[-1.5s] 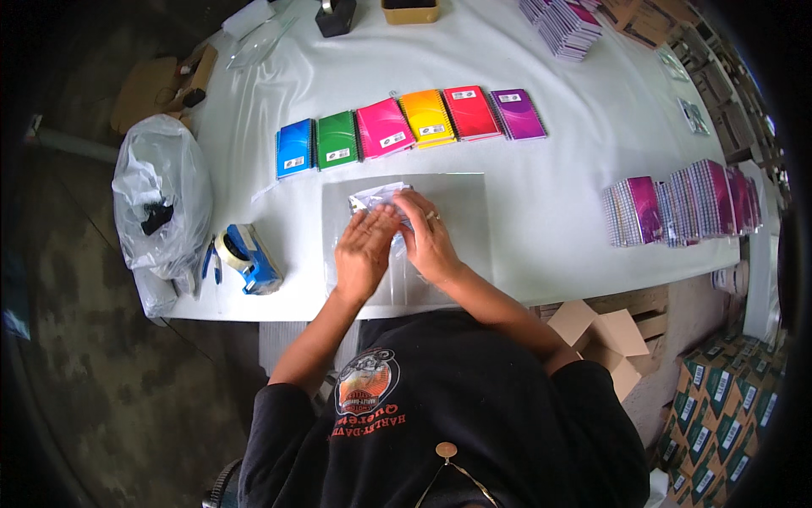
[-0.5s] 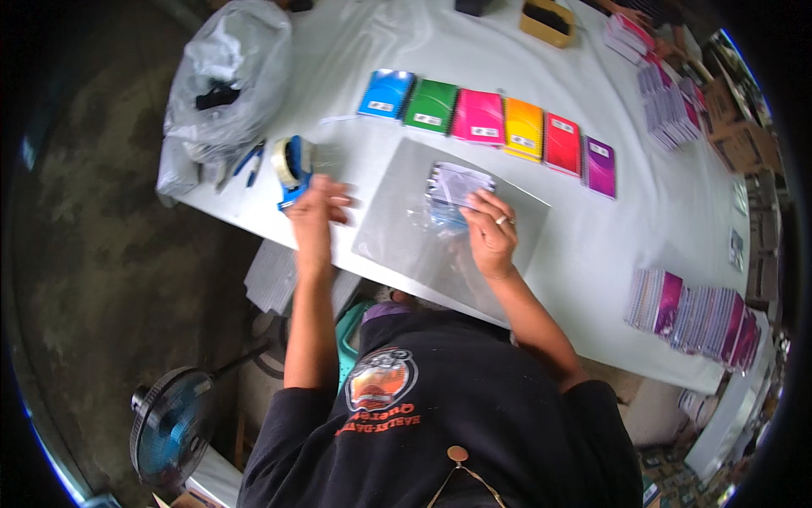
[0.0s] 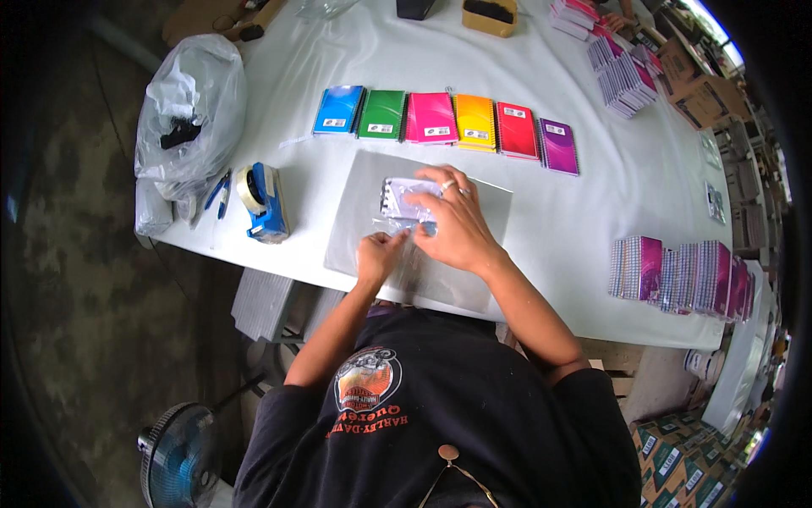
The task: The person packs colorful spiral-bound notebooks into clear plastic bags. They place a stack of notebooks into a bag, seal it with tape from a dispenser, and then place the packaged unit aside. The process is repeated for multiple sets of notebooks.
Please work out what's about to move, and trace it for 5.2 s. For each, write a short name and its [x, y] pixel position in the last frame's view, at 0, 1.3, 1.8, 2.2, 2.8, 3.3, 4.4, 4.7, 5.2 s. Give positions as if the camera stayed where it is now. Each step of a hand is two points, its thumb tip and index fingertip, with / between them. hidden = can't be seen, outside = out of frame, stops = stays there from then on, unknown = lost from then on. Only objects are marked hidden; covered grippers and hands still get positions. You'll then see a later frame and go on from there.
plastic-wrapped notebook pack: [411, 207] [430, 187] [428, 183] [427, 184] [422, 183] [422, 186] [421, 184] [426, 185] [416, 183]
left hand: [409, 232]/[399, 254] [420, 198]/[405, 164] [452, 221]/[417, 164] [438, 168]/[434, 152] [287, 196]/[280, 189] [253, 245]/[259, 248] [258, 217]/[269, 220] [253, 217]/[259, 219] [405, 212]/[387, 213]
right hand: [420, 220]/[415, 191] [434, 182]/[447, 160] [424, 200]/[449, 166] [429, 206]/[421, 183] [438, 200]/[429, 194] [437, 197]/[432, 195] [442, 202]/[423, 176] [445, 202]/[435, 166] [441, 205]/[431, 170]

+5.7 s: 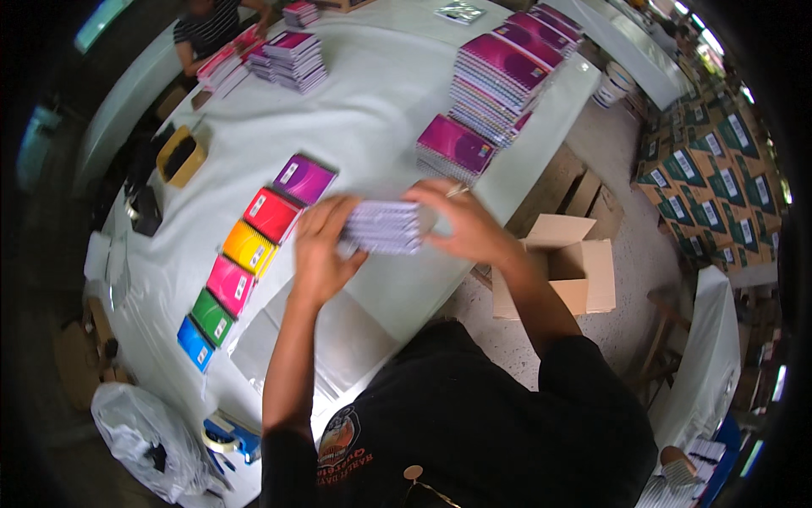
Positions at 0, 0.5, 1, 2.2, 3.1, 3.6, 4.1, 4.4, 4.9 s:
plastic-wrapped notebook pack: [383, 226] [464, 134] stops
stack of assorted spiral notebooks: hidden hidden [325, 182] [345, 214] [324, 228] [328, 224] [326, 238] [314, 248] [311, 242]
left hand: [361, 249]/[360, 206] [360, 178]/[338, 145] [327, 202]/[317, 179] [289, 224]/[277, 213] [274, 259]/[259, 247] [269, 259]/[261, 248] [246, 294]/[232, 290] [284, 277]/[271, 280] [235, 330]/[218, 325]
right hand: [429, 236]/[408, 198] [463, 197]/[453, 171] [343, 162]/[328, 181] [358, 206]/[342, 209] [328, 220]/[324, 217] [330, 213]/[326, 212] [333, 221]/[323, 229] [318, 231]/[307, 233] [320, 231]/[310, 231]

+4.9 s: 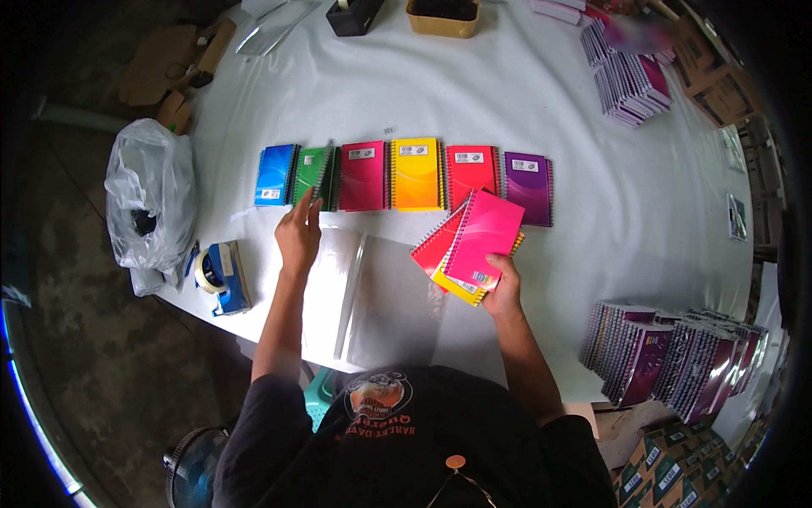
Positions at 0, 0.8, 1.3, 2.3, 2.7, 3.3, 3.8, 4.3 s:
stack of assorted spiral notebooks: [473, 246] [452, 256] [376, 313] [449, 286] [450, 280] [447, 289] [458, 298] [468, 300]
red spiral notebook: [472, 173] [472, 173] [472, 173] [472, 173] [472, 173] [472, 173] [475, 177] [471, 289]
left hand: [324, 215]/[314, 194] [330, 206]/[328, 196] [372, 331]/[357, 275] [346, 184]/[353, 175] [347, 190]/[351, 182] [364, 242]/[365, 230] [467, 212]/[472, 179] [426, 306]/[443, 290]
right hand: [490, 254]/[482, 235] [474, 256]/[463, 239] [385, 336]/[397, 275] [458, 286]/[455, 265] [461, 279]/[454, 260] [472, 281]/[450, 267] [489, 307]/[467, 288] [474, 307]/[485, 273]

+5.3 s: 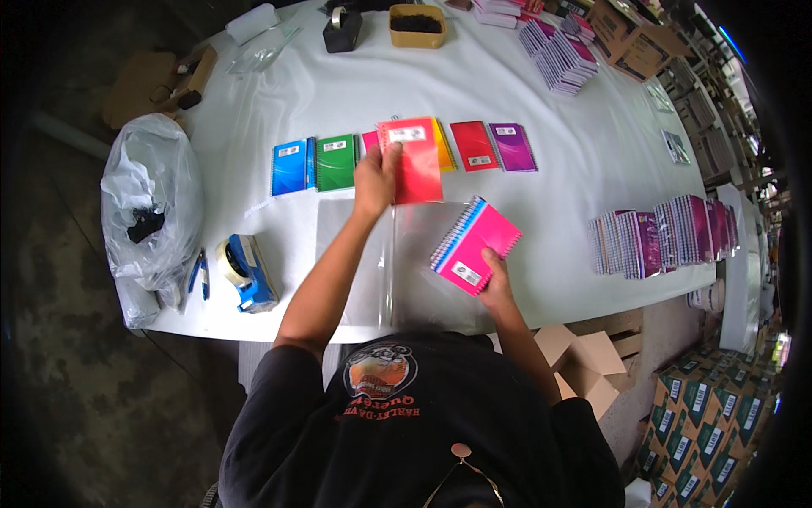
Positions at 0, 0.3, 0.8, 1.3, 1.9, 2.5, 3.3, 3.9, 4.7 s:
stack of assorted spiral notebooks: [476, 246] [490, 251] [422, 252] [403, 271] [394, 255] [395, 255] [403, 252] stops
red spiral notebook: [411, 160] [399, 144] stops
left hand: [408, 154]/[396, 152] [293, 165]/[265, 165] [410, 275]/[381, 223] [393, 291]/[386, 257] [402, 266]/[391, 273] [375, 246]/[364, 222] [350, 253]/[323, 240] [370, 264]/[360, 266] [387, 262]/[378, 269]
right hand: [486, 252]/[478, 235] [494, 254]/[483, 240] [423, 273]/[440, 220] [394, 293]/[412, 248] [396, 254]/[414, 270] [412, 251]/[426, 229] [456, 267]/[468, 246] [451, 251]/[452, 251] [429, 257]/[431, 264]

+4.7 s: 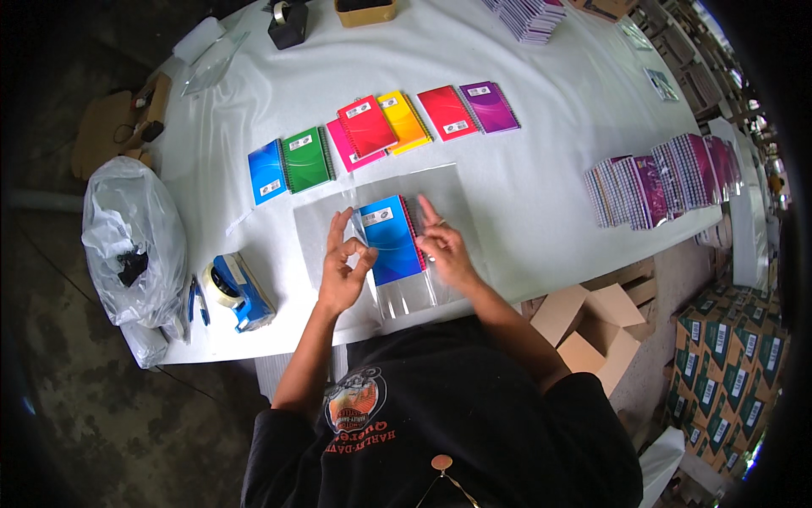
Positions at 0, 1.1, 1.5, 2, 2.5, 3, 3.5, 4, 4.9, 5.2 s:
stack of assorted spiral notebooks: [392, 239] [379, 247] [377, 248] [376, 251] [374, 253] [381, 240] [381, 226] [370, 227] [372, 223] [378, 220]
clear plastic wrapping sheet: [392, 246] [388, 253] [383, 255] [383, 252] [379, 261] [382, 243] [382, 229] [370, 230] [372, 225] [378, 222]
left hand: [374, 253]/[367, 262] [402, 323]/[400, 297] [347, 336]/[334, 329] [245, 335]/[255, 327] [381, 241]/[364, 251] [366, 238]/[345, 206] [372, 243]/[368, 226] [389, 242]/[337, 202] [407, 258]/[356, 205] [338, 219]/[316, 180]
right hand: [419, 239]/[422, 247] [393, 266]/[403, 272] [404, 267]/[402, 271] [397, 263]/[376, 215] [390, 267]/[366, 199] [390, 245]/[403, 185] [390, 216]/[394, 198] [387, 212]/[389, 193] [383, 225]/[393, 189] [381, 245]/[368, 214]

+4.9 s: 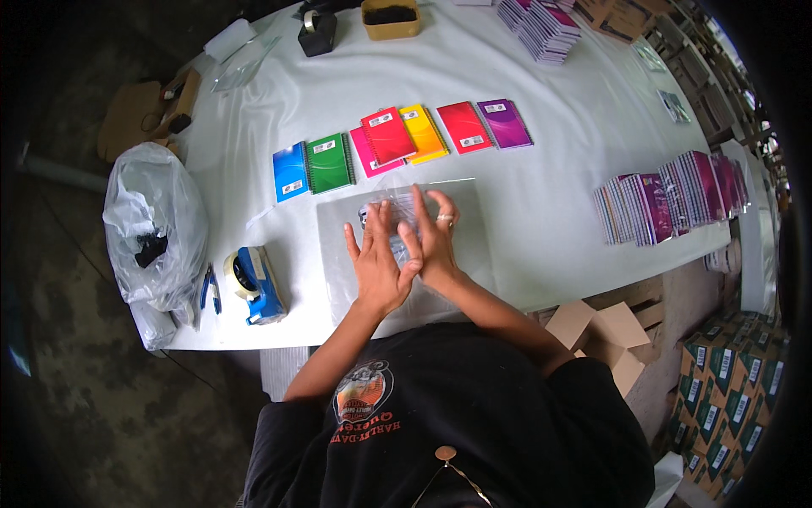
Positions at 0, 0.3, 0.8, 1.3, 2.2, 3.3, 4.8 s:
left hand: [421, 258]/[377, 205] [360, 215]/[342, 179] [395, 229]/[396, 216] [241, 302]/[243, 304] [392, 240]/[398, 262] [321, 245]/[318, 202] [406, 254]/[385, 226]
right hand: [400, 227]/[412, 194] [397, 246]/[388, 215] [405, 238]/[399, 220] [407, 242]/[397, 239] [407, 245]/[394, 231] [460, 194]/[443, 146] [391, 220]/[401, 199]

